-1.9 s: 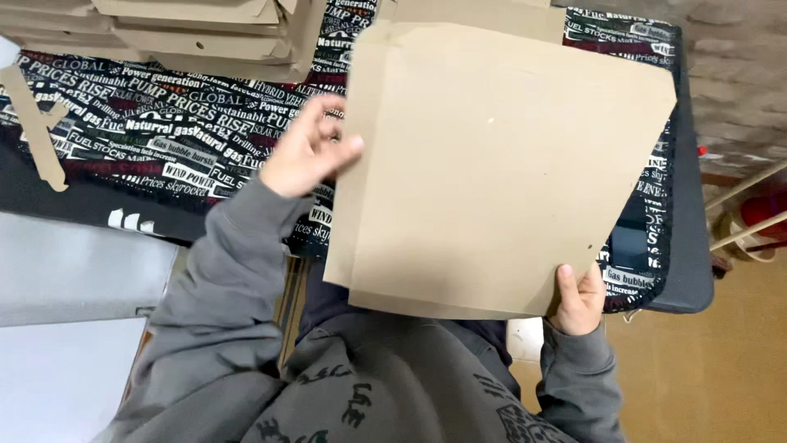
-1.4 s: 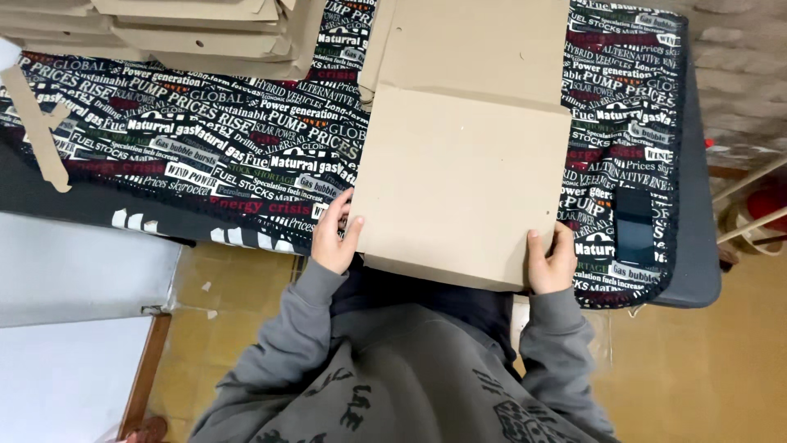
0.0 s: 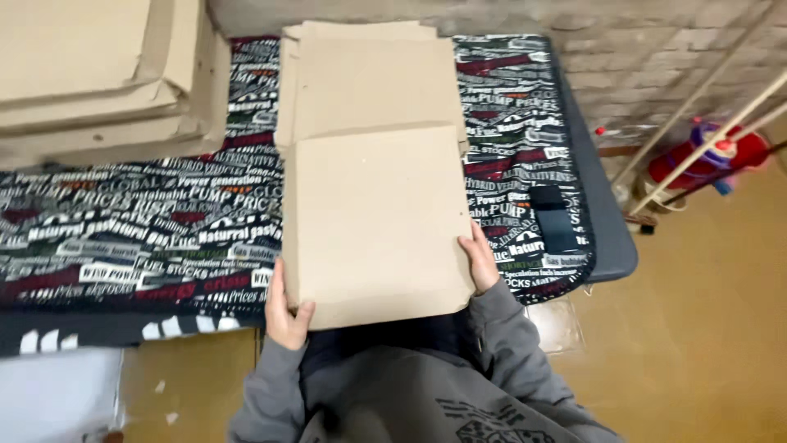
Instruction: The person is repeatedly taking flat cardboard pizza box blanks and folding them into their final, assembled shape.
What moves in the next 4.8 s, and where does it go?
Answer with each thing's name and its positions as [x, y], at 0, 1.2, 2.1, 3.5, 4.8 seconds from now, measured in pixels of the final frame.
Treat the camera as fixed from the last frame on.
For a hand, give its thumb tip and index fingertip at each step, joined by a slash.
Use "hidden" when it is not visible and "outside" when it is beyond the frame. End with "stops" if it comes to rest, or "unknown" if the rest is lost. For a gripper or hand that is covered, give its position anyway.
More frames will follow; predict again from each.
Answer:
brown cardboard pizza box blank: [379, 224] [370, 223] [371, 215] [207, 110] [60, 66]
left hand: [306, 301]/[280, 260] [324, 312]/[285, 267] [306, 294]/[273, 251] [154, 240]/[68, 198] [119, 67]/[77, 62]
right hand: [465, 235]/[469, 214] [439, 305]/[449, 238] [460, 290]/[459, 252] [428, 230]/[424, 191] [396, 274]/[390, 243]

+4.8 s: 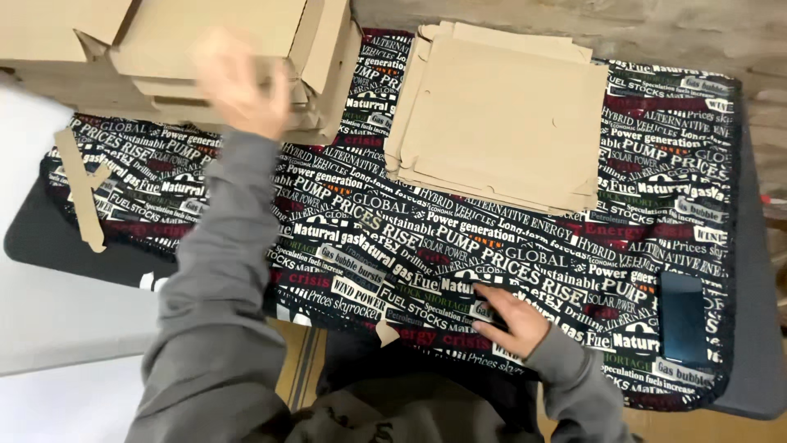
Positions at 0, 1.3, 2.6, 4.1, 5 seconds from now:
cardboard pizza box blank with half-moon notch: [502, 117] [501, 111] [483, 113] [477, 120] [491, 114]
left hand: [268, 53]/[234, 47] [428, 178]/[428, 176] [412, 157]/[410, 148] [474, 218]/[471, 216] [420, 173]/[417, 170]
right hand: [476, 321]/[477, 282] [480, 190]/[483, 187] [534, 184]/[534, 177] [497, 188]/[514, 194] [585, 184]/[593, 176]

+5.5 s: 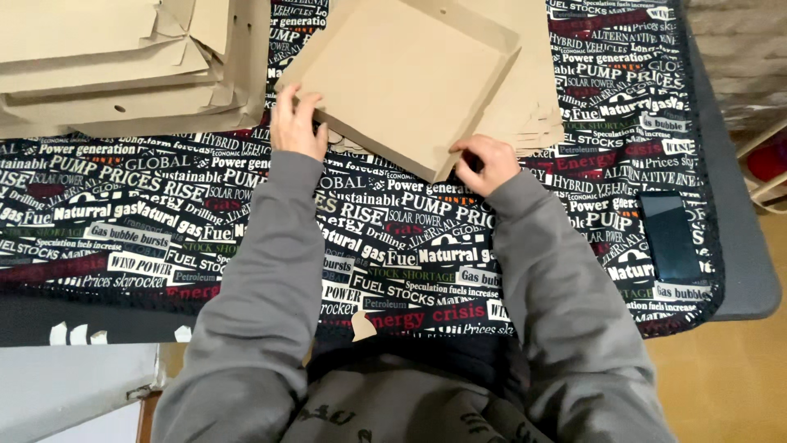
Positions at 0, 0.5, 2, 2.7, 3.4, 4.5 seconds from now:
cardboard pizza box blank with half-moon notch: [400, 76] [405, 76] outside [17, 16] stops
brown cardboard pizza box blank: [526, 92] [526, 92] [526, 92] [526, 92] [443, 77] [407, 80]
left hand: [324, 124]/[320, 101] [370, 150]/[366, 138] [198, 56]/[182, 75] [334, 104]/[335, 90] [358, 129]/[355, 125] [330, 134]/[318, 134]
right hand: [463, 156]/[453, 149] [477, 135]/[493, 107] [517, 114]/[511, 118] [489, 128]/[486, 126] [446, 163]/[446, 141] [516, 112]/[510, 108]

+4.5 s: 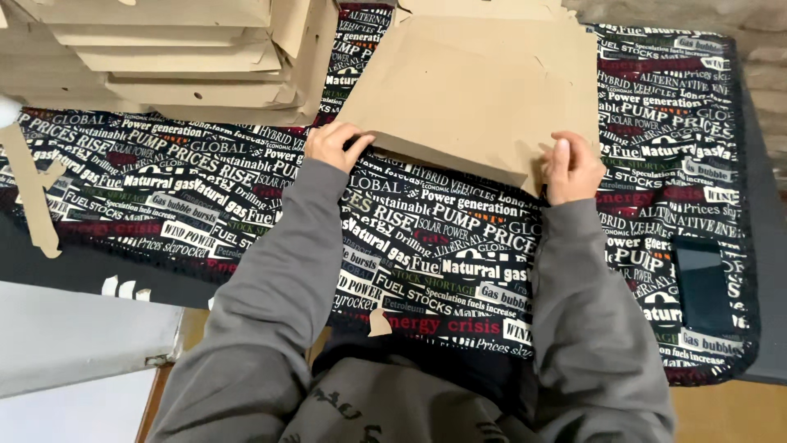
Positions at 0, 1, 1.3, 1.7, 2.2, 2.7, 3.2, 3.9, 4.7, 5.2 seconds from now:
brown cardboard pizza box blank: [453, 96] [476, 93] [471, 103] [465, 100] [457, 101] [462, 101] [469, 99] [465, 96] [465, 105] [459, 116]
left hand: [374, 139]/[363, 137] [381, 156]/[376, 153] [386, 176]/[380, 169] [386, 163]/[374, 157] [411, 181]/[398, 173] [425, 182]/[413, 177] [424, 178]/[415, 178] [413, 166]/[407, 158] [378, 152]/[380, 147] [384, 170]/[385, 144]
right hand: [554, 137]/[547, 133] [545, 146]/[556, 146] [544, 147]/[556, 147] [535, 151]/[548, 143] [440, 182]/[439, 155] [435, 187]/[429, 160] [437, 180]/[427, 165] [436, 181]/[434, 163] [563, 143]/[563, 121] [539, 150]/[550, 132]

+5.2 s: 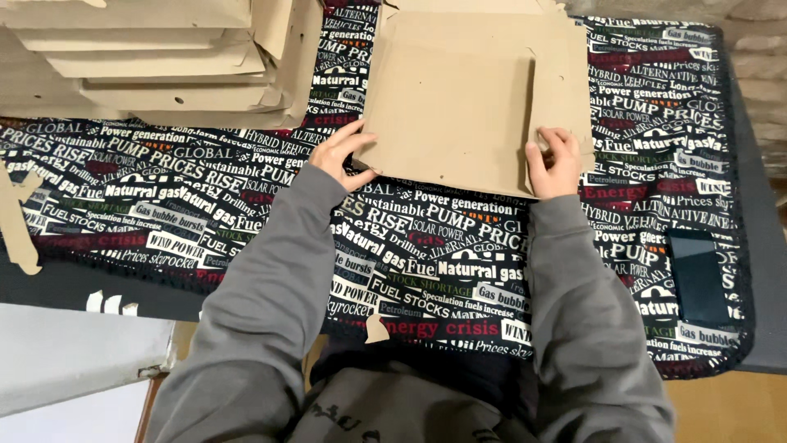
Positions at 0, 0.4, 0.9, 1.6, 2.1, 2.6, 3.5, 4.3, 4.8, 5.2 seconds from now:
cardboard pizza box blank with half-moon notch: [138, 11] [138, 11] outside [502, 85] [483, 103] [465, 111] [473, 85] [406, 168] stops
brown cardboard pizza box blank: [449, 113] [452, 122] [449, 124] [453, 168] [456, 201] hidden hidden hidden hidden hidden
left hand: [375, 172]/[375, 145] [353, 92]/[329, 50] [247, 9]/outside [367, 132]/[365, 132] [389, 154]/[361, 163] [384, 160]/[357, 161] [356, 155]/[363, 116] [255, 120]/[281, 107] [264, 126]/[283, 122] [282, 112]/[294, 110]
right hand: [531, 145]/[541, 127] [529, 154]/[535, 132] [537, 153]/[540, 135] [588, 138]/[569, 136] [559, 139]/[559, 137] [544, 141]/[561, 127] [562, 135]/[571, 115] [511, 152]/[502, 135] [501, 152]/[496, 144] [503, 151]/[495, 140]

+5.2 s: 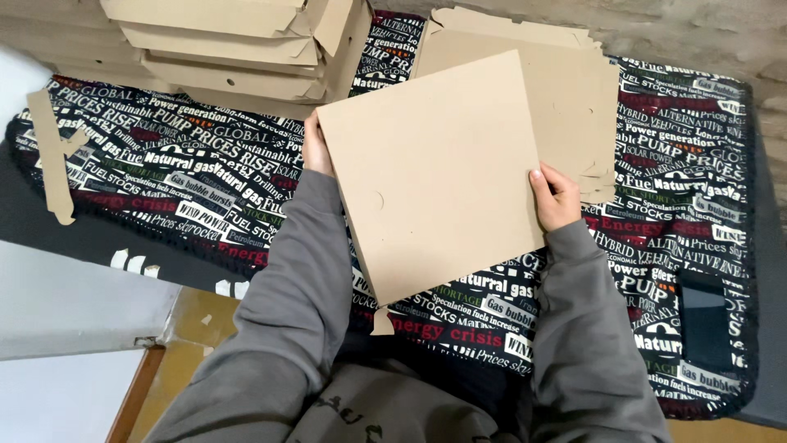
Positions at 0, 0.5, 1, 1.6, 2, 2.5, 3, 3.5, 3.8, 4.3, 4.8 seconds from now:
cardboard pizza box blank with half-moon notch: [433, 175] [431, 181] [436, 184] [452, 162] [432, 179] [443, 181] [435, 199] [434, 201] [434, 205] [437, 195] [433, 205]
left hand: [326, 105]/[336, 105] [305, 108]/[334, 99] [321, 108]/[337, 103] [367, 117]/[346, 86] [305, 105]/[326, 95] [303, 112]/[338, 111] [320, 123]/[350, 116] [309, 126]/[364, 124] [303, 129]/[348, 145] [321, 115]/[349, 105] [300, 97]/[345, 107]
right hand: [531, 171]/[525, 159] [534, 171]/[531, 155] [533, 171]/[528, 163] [553, 169]/[553, 154] [532, 175]/[529, 155] [548, 172]/[548, 149] [525, 174]/[521, 158] [534, 175]/[530, 159] [530, 174]/[524, 160] [537, 171]/[530, 160] [524, 174]/[529, 173]

